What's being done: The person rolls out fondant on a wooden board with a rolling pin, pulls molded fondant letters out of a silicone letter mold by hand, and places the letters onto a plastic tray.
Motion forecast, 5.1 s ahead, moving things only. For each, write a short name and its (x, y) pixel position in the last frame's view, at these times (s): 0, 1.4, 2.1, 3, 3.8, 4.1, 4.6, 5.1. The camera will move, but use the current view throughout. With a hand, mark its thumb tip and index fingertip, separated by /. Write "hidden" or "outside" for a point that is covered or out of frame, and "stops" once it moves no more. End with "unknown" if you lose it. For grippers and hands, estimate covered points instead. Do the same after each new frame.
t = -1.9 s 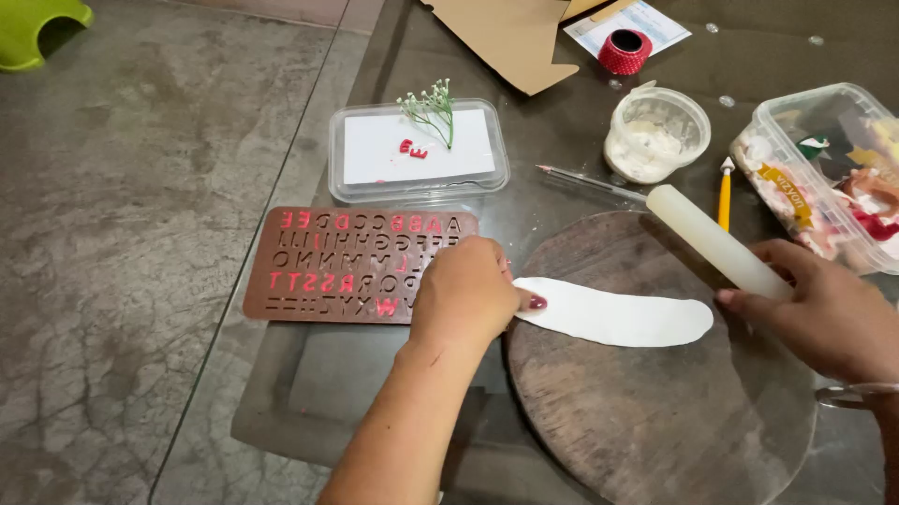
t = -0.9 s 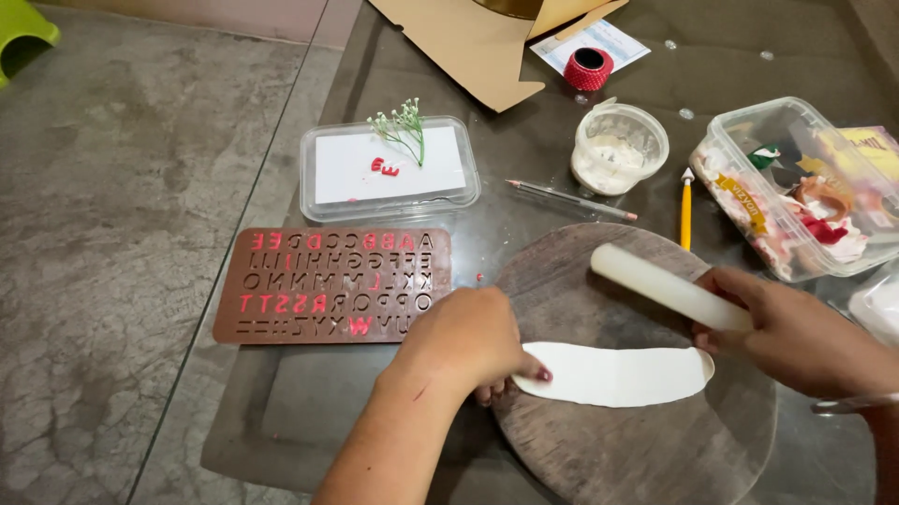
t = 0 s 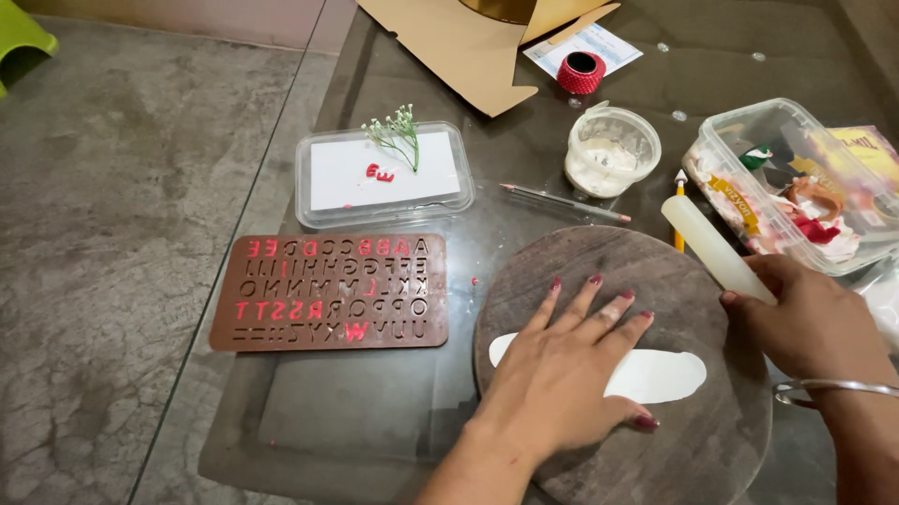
white rolling pin: (733, 269) (770, 317) stops
brown silicone letter mold: (330, 292) (332, 291) (323, 292) (555, 291) (553, 268) (553, 268) (560, 288) (560, 283)
red fondant letter E: (254, 248) hidden (237, 248) (466, 242) (469, 226) (469, 226) (472, 241) (477, 217)
red fondant letter E: (271, 248) hidden (255, 248) (483, 242) (486, 225) (486, 225) (490, 241) (492, 222)
left hand: (653, 422)/(643, 313) (356, 243)/(320, 224) (278, 255)/(210, 266) (461, 272)/(443, 312) (511, 214)/(543, 189) (586, 213)/(674, 228) (462, 258)/(403, 251) (458, 241)/(471, 263)
right hand: (728, 296)/(752, 265) (574, 267)/(593, 233) (410, 258)/(430, 253) (674, 260)/(664, 255) (583, 255)/(572, 194) (671, 191)/(669, 158) (645, 289)/(671, 264) (672, 273)/(664, 274)

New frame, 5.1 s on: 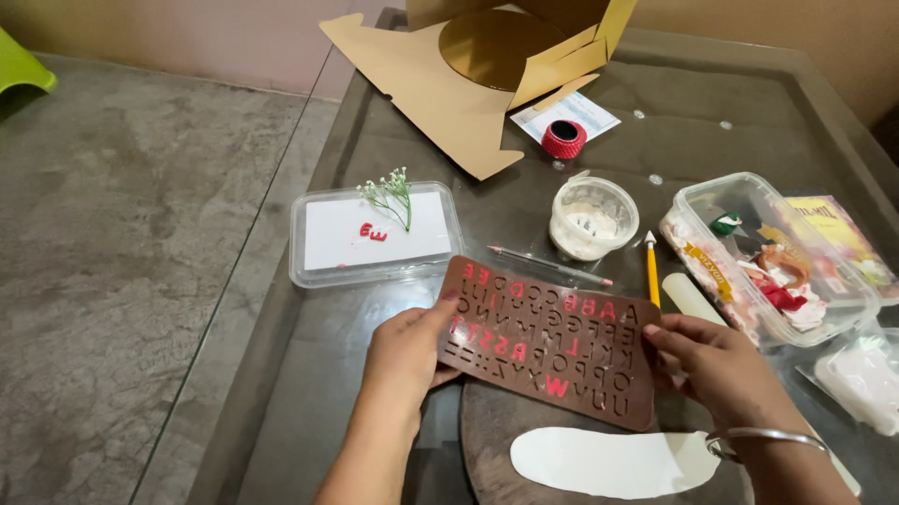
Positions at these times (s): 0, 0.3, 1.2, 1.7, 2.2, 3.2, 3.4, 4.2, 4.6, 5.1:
brown silicone letter mold: (548, 344) (554, 349) (565, 340) (526, 348) (524, 351) (521, 348) (522, 349) (533, 345) stops
red fondant letter E: (469, 272) hidden hidden (449, 340) (444, 356) (467, 350) (465, 348) (466, 351) (474, 349) (482, 347)
red fondant letter E: (483, 278) (474, 300) (465, 320) (459, 333) (455, 346) (480, 334) (478, 332) hidden hidden hidden
left hand: (450, 299)/(462, 319) (445, 303)/(425, 327) (487, 303)/(480, 316) (424, 295)/(440, 300) (438, 329)/(442, 336) (461, 327)/(468, 340) (458, 325)/(468, 338) (453, 368)/(451, 343) (460, 363)/(458, 353) (467, 348)/(470, 337)
right hand: (655, 332)/(649, 331) (658, 309)/(637, 307) (672, 291)/(651, 287) (544, 328)/(547, 289) (514, 350)/(497, 333) (492, 359)/(489, 317) (491, 360)/(488, 318) (483, 358)/(486, 322) (478, 367)/(477, 323) (488, 363)/(487, 319)

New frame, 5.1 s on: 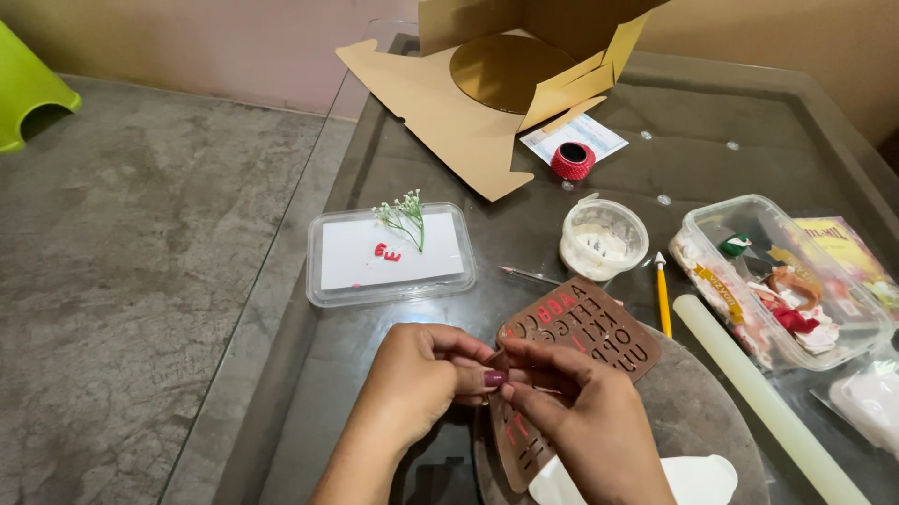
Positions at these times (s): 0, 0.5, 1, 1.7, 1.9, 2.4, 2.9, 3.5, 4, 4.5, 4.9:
brown silicone letter mold: (559, 365) (557, 367) (555, 366) (555, 368) (557, 369) (553, 370) (550, 370) (509, 364) (505, 361) (506, 353) (506, 353)
red fondant letter E: (504, 370) (511, 368) (511, 364) (514, 363) (517, 360) (527, 351) (538, 342) (588, 346) (587, 344) (553, 349) (543, 354)
red fondant letter E: hidden hidden hidden hidden hidden hidden (490, 342) (439, 338) stops
left hand: (489, 371)/(492, 359) (485, 373)/(499, 359) (493, 367)/(490, 359) (490, 371)/(489, 364) (498, 370)/(490, 364) (492, 369)/(493, 365) (454, 355)/(459, 346) (414, 337)/(407, 351) (413, 326)/(413, 339) (506, 334)/(523, 335) (522, 352)/(544, 350)
right hand: (512, 386)/(509, 341) (512, 384)/(512, 342) (511, 382)/(512, 344) (520, 372)/(516, 356) (525, 370)/(519, 355) (530, 367)/(518, 353) (564, 351)/(534, 347) (614, 349)/(593, 341) (627, 337)/(597, 330) (577, 352)/(569, 319) (556, 368)/(553, 325)

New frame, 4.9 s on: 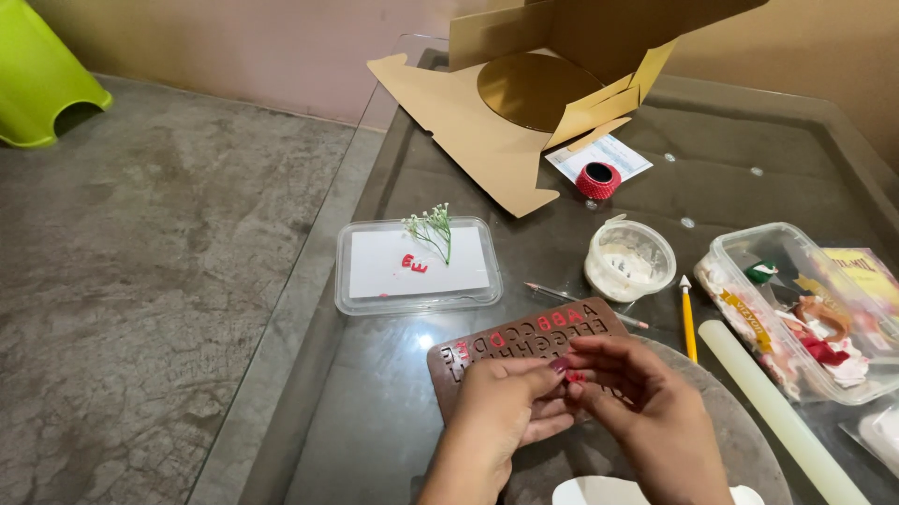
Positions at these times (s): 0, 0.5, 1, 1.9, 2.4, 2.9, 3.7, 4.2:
red fondant letter E: (573, 376) (567, 368) (557, 367) (578, 331) (512, 231) (457, 239) (427, 293) (427, 293)
left hand: (549, 372)/(570, 371) (541, 363)/(553, 361) (527, 356)/(544, 362) (437, 276)/(458, 256) (368, 251)/(402, 220) (328, 251)/(371, 227) (400, 301)/(406, 305) (445, 367)/(438, 350)
right hand: (583, 390)/(581, 346) (585, 384)/(581, 335) (581, 383)/(585, 328) (598, 335)/(597, 293) (533, 227)/(530, 205) (469, 233)/(471, 220) (449, 275)/(445, 265) (507, 331)/(506, 318)

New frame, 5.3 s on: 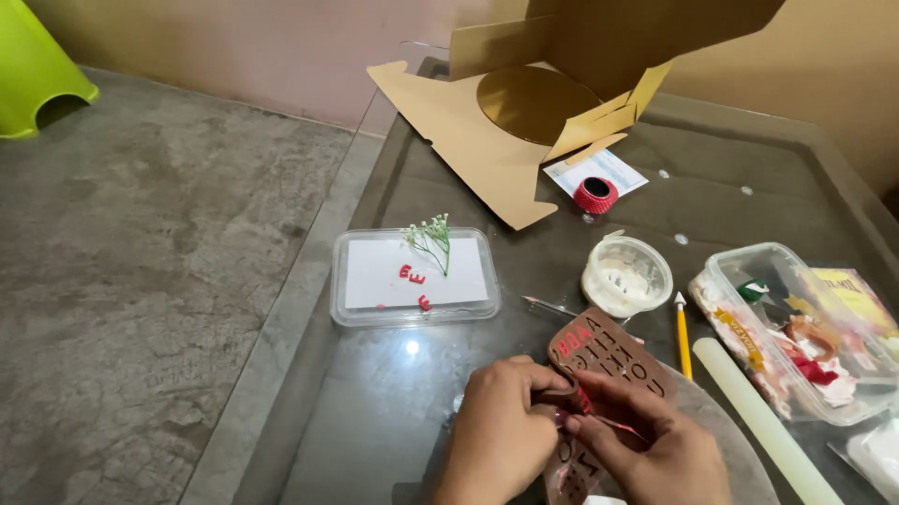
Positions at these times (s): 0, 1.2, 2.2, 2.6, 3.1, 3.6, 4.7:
left hand: (549, 410)/(568, 388) (555, 393)/(543, 393) (561, 393)/(570, 386) (558, 387)/(564, 374) (557, 390)/(565, 381) (559, 392)/(569, 384) (547, 398)/(563, 378)
right hand: (577, 418)/(586, 380) (576, 423)/(581, 379) (580, 421)/(579, 379) (579, 412)/(582, 378) (581, 415)/(590, 378) (578, 413)/(585, 380) (592, 406)/(591, 371)

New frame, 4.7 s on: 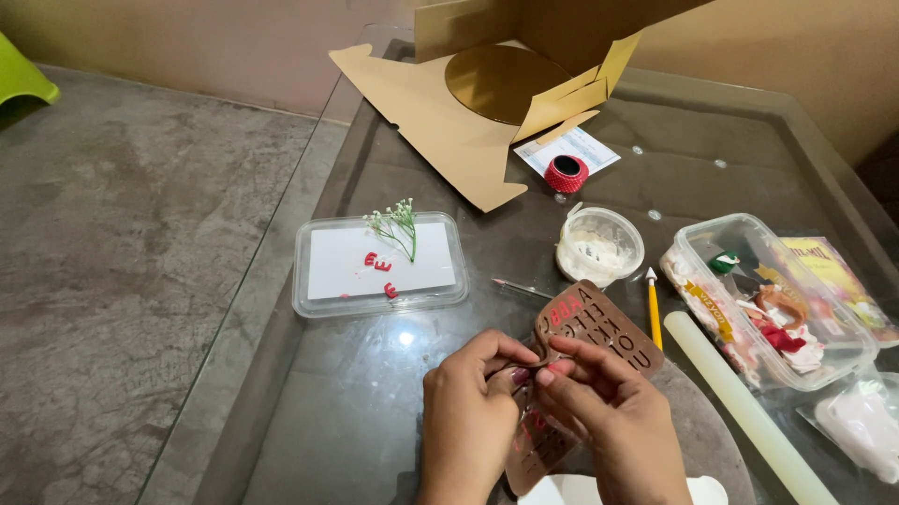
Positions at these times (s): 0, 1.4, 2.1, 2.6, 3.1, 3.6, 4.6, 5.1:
red fondant letter E: (548, 372) (568, 357) (495, 389) (489, 411) (489, 410) (490, 403) (430, 274) (409, 276)
left hand: (508, 375)/(523, 353) (490, 350)/(497, 327) (464, 335)/(503, 331) (464, 329)/(501, 328) (456, 323)/(501, 329) (452, 317)/(505, 331) (277, 281)/(320, 241) (278, 275)/(319, 246)
right hand: (555, 380)/(555, 346) (588, 367)/(578, 344) (505, 398)/(520, 349) (490, 430)/(502, 356) (517, 436)/(509, 400) (523, 423)/(513, 400) (436, 278)/(441, 276) (420, 285)/(418, 275)

